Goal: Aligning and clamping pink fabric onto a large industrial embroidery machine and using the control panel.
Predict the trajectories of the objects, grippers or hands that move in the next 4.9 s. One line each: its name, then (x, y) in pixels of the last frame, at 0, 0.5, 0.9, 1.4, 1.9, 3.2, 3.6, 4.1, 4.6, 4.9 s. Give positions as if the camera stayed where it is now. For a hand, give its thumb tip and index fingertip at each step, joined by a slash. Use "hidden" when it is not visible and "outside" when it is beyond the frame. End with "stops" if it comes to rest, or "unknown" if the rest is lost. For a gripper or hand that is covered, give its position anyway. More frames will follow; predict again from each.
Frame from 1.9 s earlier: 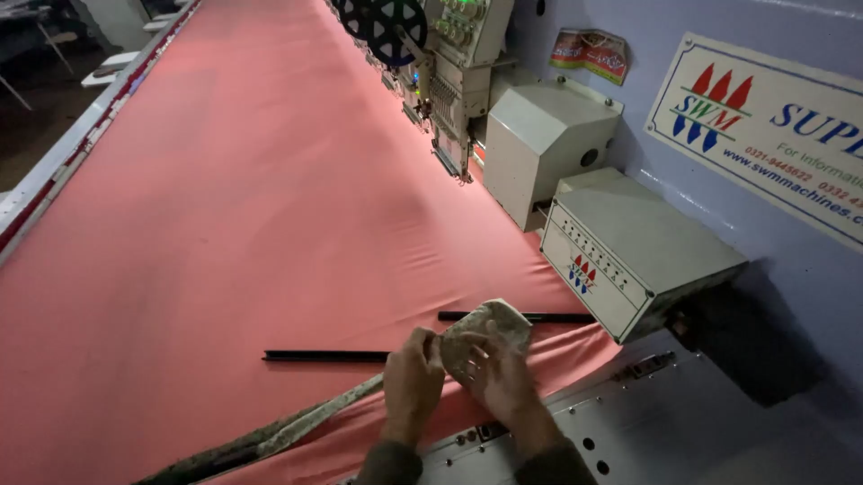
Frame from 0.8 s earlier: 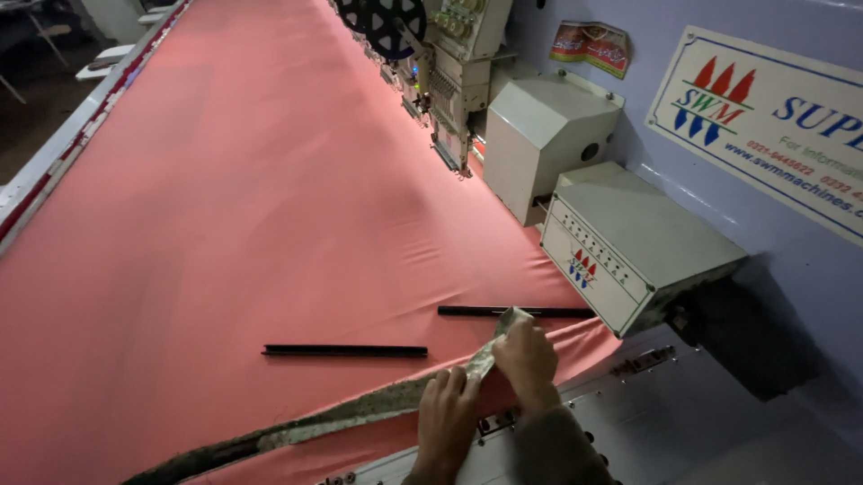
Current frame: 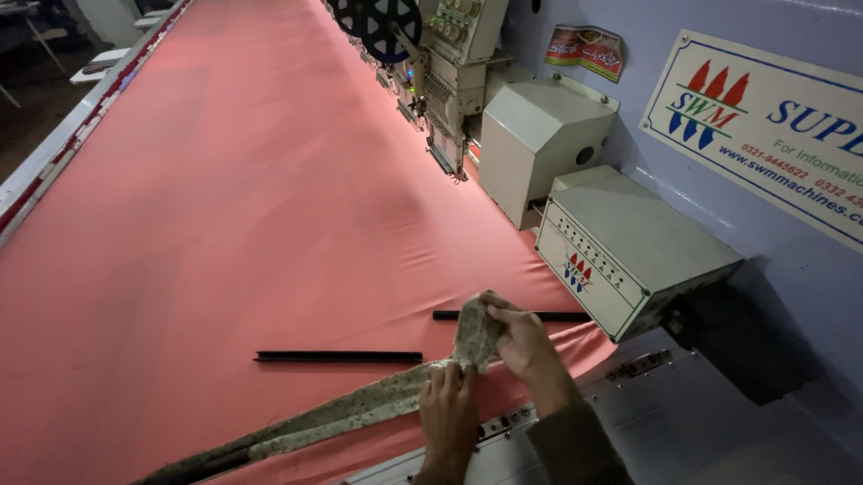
patterned grey-green cloth strip: (364, 404) (368, 397) (372, 397) (369, 397) (369, 393) (391, 382) stops
long black plastic clamp: (512, 315) (512, 315) (512, 315) (512, 315) (488, 292) (546, 335) (536, 337) (539, 328) (536, 316) (533, 314)
left hand: (464, 386)/(468, 373) (469, 383)/(473, 359) (487, 380)/(482, 362) (487, 395)/(482, 361) (473, 373)/(472, 365) (541, 346)/(547, 331) (535, 345)/(539, 327) (520, 329)/(511, 338) (505, 292)/(488, 279) (494, 301)/(480, 284)
right hand: (490, 312)/(484, 297) (528, 333)/(549, 301) (507, 326)/(532, 300) (483, 331)/(487, 318) (492, 299)/(478, 285) (540, 391)/(583, 361) (552, 340)/(544, 317) (548, 348)/(534, 321) (538, 333)/(537, 309) (522, 323)/(518, 317)

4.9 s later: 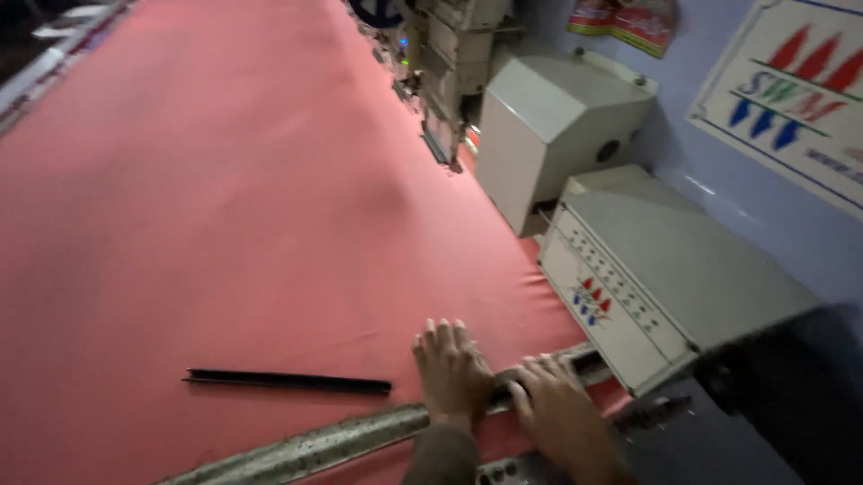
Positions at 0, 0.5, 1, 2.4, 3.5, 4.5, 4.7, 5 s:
left hand: (472, 352)/(455, 325) (463, 353)/(447, 322) (465, 347)/(446, 324) (465, 353)/(447, 327) (465, 352)/(449, 327) (478, 341)/(466, 329) (483, 347)/(468, 326) (486, 353)/(482, 341)
right hand: (510, 391)/(505, 378) (527, 291)/(547, 347) (480, 320)/(494, 354) (471, 351)/(486, 312) (474, 362)/(473, 321) (490, 347)/(474, 333) (496, 352)/(478, 332) (506, 367)/(478, 338)

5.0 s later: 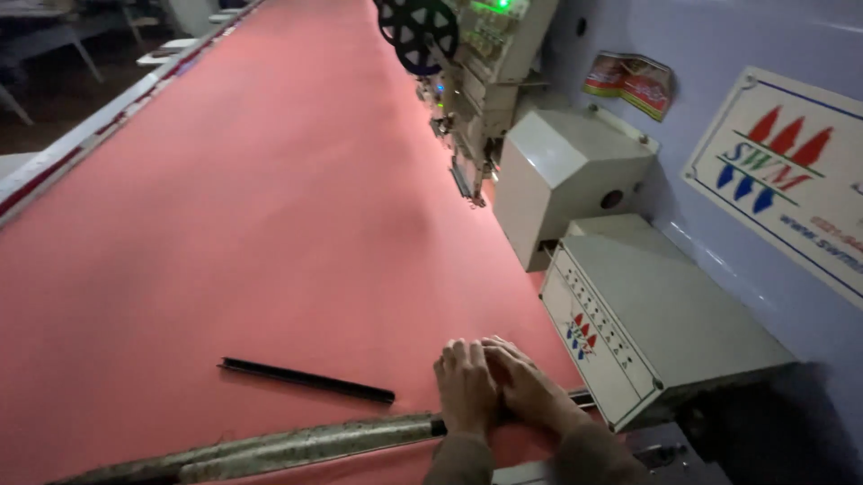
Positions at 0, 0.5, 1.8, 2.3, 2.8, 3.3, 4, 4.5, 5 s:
long black plastic clamp: (512, 412) (485, 429) stops
long black plastic clamp: (307, 380) (307, 380) (276, 424) (264, 456) (267, 461) (269, 452) (273, 457) outside (279, 465)
left hand: (481, 362)/(479, 352) (424, 452)/(419, 419) outside outside outside outside outside (87, 438)/(61, 396) (112, 441)/(120, 405)
right hand: (497, 376)/(476, 348) (465, 387)/(457, 367) (132, 475)/(117, 458) outside outside (182, 411)/(190, 436) (110, 445)/(133, 443) (138, 441)/(143, 440) (113, 441)/(150, 404)

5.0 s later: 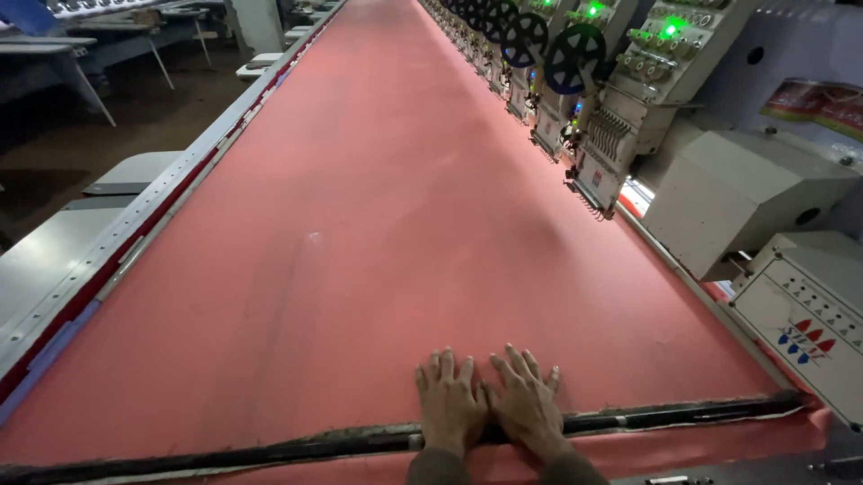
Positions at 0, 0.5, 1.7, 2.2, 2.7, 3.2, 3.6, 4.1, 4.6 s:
long black plastic clamp: (516, 428) (364, 391) stops
left hand: (480, 381)/(468, 354) (437, 386)/(411, 362) unknown

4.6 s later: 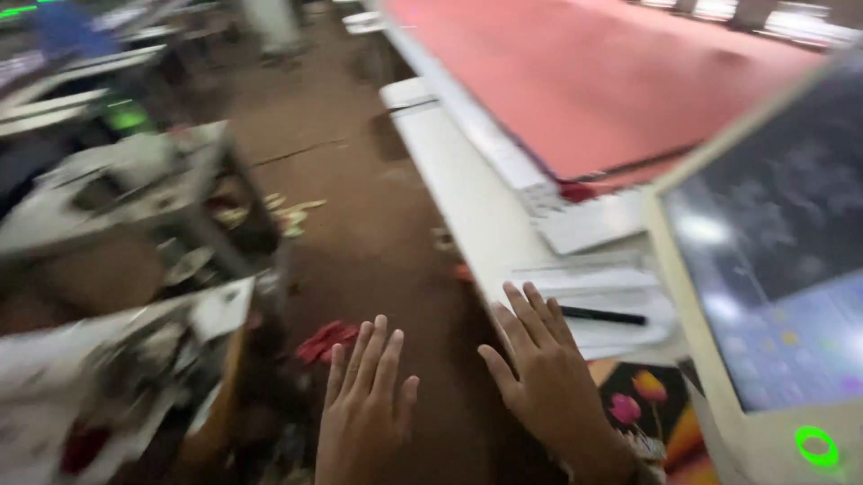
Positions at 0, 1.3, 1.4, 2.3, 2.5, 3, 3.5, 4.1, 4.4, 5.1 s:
left hand: (415, 384)/(401, 336) (582, 118)/(611, 104) (576, 115)/(604, 102) (500, 80)/(514, 60) (462, 77)/(471, 56) (318, 42)/(317, 26) (286, 27)/(284, 13) (287, 12)/outside (291, 15)/outside outside
right hand: (485, 352)/(496, 307) (597, 114)/(632, 108) (602, 101)/(634, 96) (521, 94)/(546, 70) (489, 83)/(507, 59) (339, 37)/(347, 22) (307, 25)/(314, 14) (310, 6)/outside (311, 4)/outside outside

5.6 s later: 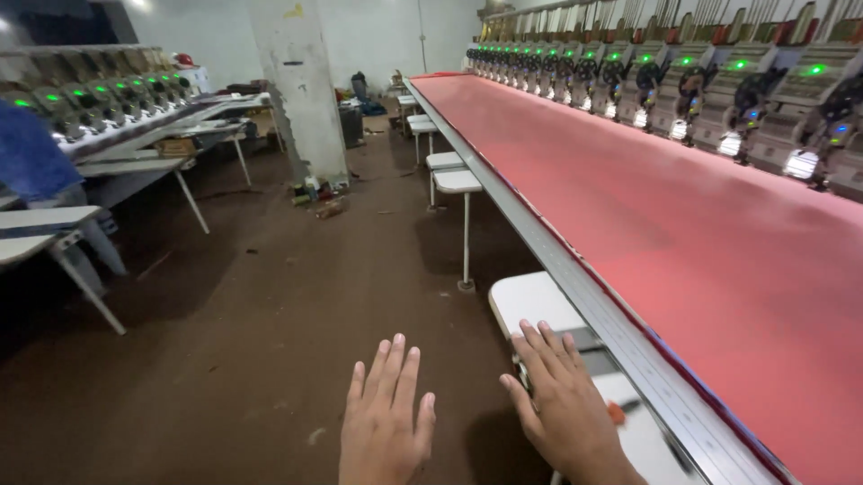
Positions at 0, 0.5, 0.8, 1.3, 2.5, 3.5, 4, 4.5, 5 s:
left hand: (431, 398)/(416, 351) (403, 240)/(398, 219) (396, 203)/(393, 188) (386, 154)/(384, 145) (368, 105)/(367, 102) (374, 100)/(372, 96) (377, 91)/(376, 88) (376, 88)/(375, 85) (376, 82)/(376, 79)
right hand: (507, 383)/(511, 337) (460, 242)/(464, 224) (441, 199)/(443, 187) (416, 149)/(417, 141) (386, 105)/(389, 99) (388, 100)/(392, 93) (389, 96)/(392, 88) (387, 91)/(389, 86) (385, 85)/(386, 80)

